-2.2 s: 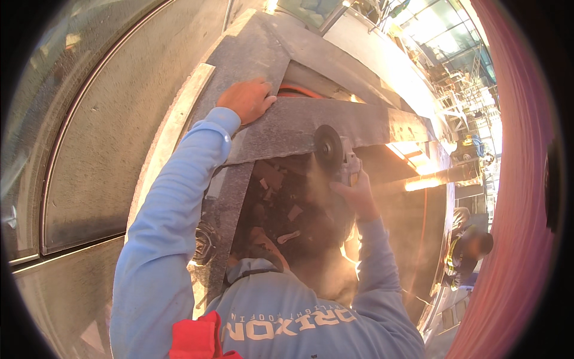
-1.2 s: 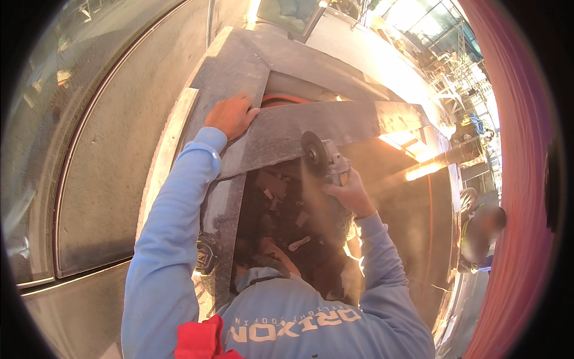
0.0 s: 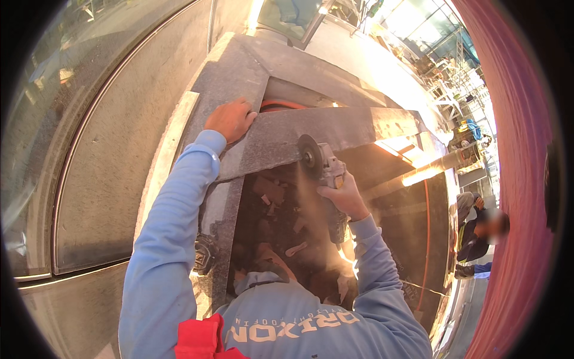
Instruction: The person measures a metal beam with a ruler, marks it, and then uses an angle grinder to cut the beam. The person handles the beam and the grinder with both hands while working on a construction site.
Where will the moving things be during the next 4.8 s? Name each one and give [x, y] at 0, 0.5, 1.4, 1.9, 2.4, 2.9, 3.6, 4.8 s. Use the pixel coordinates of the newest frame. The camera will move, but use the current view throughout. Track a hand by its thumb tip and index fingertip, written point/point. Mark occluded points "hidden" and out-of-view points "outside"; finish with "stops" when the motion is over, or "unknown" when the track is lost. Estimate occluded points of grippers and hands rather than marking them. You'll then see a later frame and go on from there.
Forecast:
angle grinder: [331, 181] [330, 184] [330, 185] [355, 233] [384, 267] [398, 197] [363, 152] [354, 118]
right hand: [321, 189]/[322, 168] [321, 190]/[322, 172] [320, 191]/[324, 172] [346, 241]/[353, 227] [394, 258]/[384, 253] [410, 187]/[390, 182] [365, 135]/[352, 151] [368, 132]/[368, 111]

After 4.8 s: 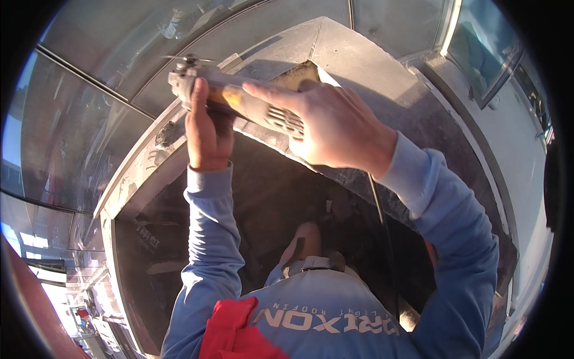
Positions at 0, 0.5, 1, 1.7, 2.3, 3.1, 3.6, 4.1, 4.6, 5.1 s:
angle grinder: [235, 97] [270, 151] [274, 153] [279, 153] [279, 155] [274, 153] [271, 151] [270, 151] [272, 149] [281, 154]
left hand: [199, 85]/[211, 78] [251, 148]/[248, 136] [251, 147]/[250, 136] [253, 143]/[254, 134] [250, 143]/[251, 135] [241, 139]/[246, 132] [247, 142]/[246, 132] [247, 141]/[247, 131] [248, 139]/[252, 133] [258, 141]/[263, 138]
right hand: [292, 141]/[254, 94] [327, 201]/[297, 162] [321, 205]/[299, 157] [320, 204]/[299, 157] [317, 201]/[302, 160] [318, 195]/[297, 149] [314, 201]/[296, 158] [311, 205]/[314, 186] [313, 204]/[314, 185] [326, 208]/[322, 187]

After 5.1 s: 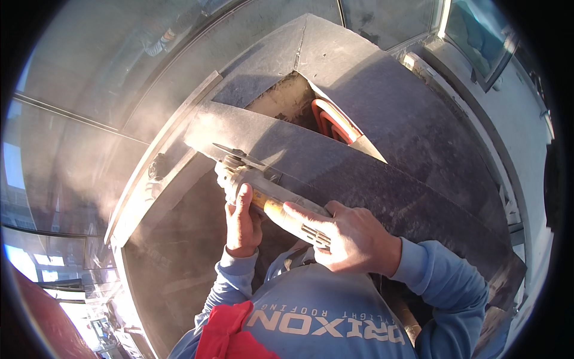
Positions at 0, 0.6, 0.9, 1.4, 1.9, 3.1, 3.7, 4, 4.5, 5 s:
angle grinder: [268, 195] [276, 198] [279, 199] [282, 201] [275, 198] [258, 189] [259, 189] [263, 190] [279, 199] [289, 204]
left hand: [243, 183]/[249, 173] [250, 189]/[251, 173] [252, 190]/[255, 175] [256, 192]/[262, 178] [249, 188]/[256, 174] [231, 179]/[238, 170] [233, 181]/[236, 165] [238, 182]/[239, 167] [253, 189]/[261, 178] [262, 195]/[267, 180]
right hand: [320, 250]/[316, 226] [331, 253]/[324, 226] [335, 257]/[334, 235] [341, 259]/[311, 212] [332, 254]/[313, 216] [309, 241]/[296, 208] [309, 242]/[307, 220] [312, 248]/[320, 229] [335, 258]/[309, 211] [337, 265]/[314, 214]

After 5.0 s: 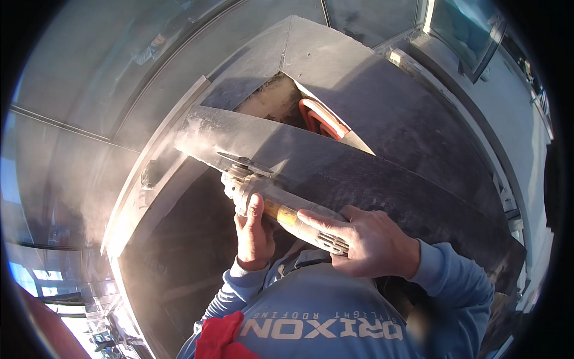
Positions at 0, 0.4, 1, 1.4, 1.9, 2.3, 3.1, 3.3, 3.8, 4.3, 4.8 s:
angle grinder: [280, 203] [282, 205] [281, 203] [272, 198] [262, 194] [259, 193] [265, 196] [269, 197] [271, 197] [263, 194] [258, 191]
left hand: [253, 195]/[257, 181] [254, 196]/[255, 179] [253, 194]/[258, 182] [247, 192]/[250, 178] [238, 188]/[240, 174] [235, 186]/[236, 173] [237, 186]/[245, 176] [242, 188]/[249, 177] [243, 188]/[249, 176] [237, 186]/[237, 173] [228, 182]/[235, 171]
right hand: [332, 261]/[305, 210] [338, 260]/[307, 212] [339, 257]/[339, 237] [329, 254]/[327, 230] [318, 244]/[312, 219] [315, 241]/[299, 208] [322, 249]/[314, 220] [327, 252]/[328, 231] [328, 253]/[326, 229] [318, 244]/[304, 213] [314, 239]/[291, 201]

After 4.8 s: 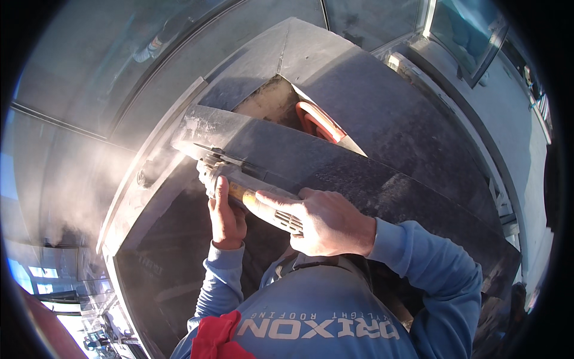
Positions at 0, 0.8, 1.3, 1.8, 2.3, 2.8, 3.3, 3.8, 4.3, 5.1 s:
angle grinder: [245, 187] [255, 192] [251, 190] [247, 188] [250, 190] [258, 187] [246, 188] [257, 190] [252, 187] [247, 186]
left hand: [217, 177]/[224, 168] [243, 185]/[250, 177] [235, 178]/[243, 172] [228, 178]/[237, 170] [232, 179]/[241, 171] [243, 179]/[250, 176] [227, 177]/[237, 169] [236, 180]/[246, 172] [228, 177]/[237, 170] [222, 176]/[231, 168]
right hand: [297, 234]/[275, 197] [315, 245]/[286, 200] [312, 235]/[280, 192] [304, 235]/[270, 192] [308, 237]/[276, 193] [316, 239]/[281, 192] [303, 234]/[271, 190] [315, 241]/[284, 196] [305, 239]/[295, 211] [299, 232]/[267, 190]

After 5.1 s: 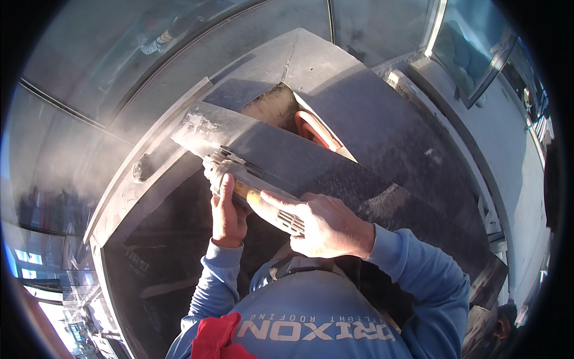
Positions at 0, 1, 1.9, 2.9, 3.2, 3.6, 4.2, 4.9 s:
left hand: [226, 174]/[234, 169] [232, 177]/[242, 172] [230, 176]/[239, 168] [235, 180]/[245, 171] stops
right hand: [299, 234]/[271, 191] [309, 241]/[285, 201] [301, 237]/[288, 206] [312, 248]/[285, 199] [309, 246]/[284, 198] [307, 243]/[297, 216] [305, 241]/[294, 215] [309, 244]/[283, 197]

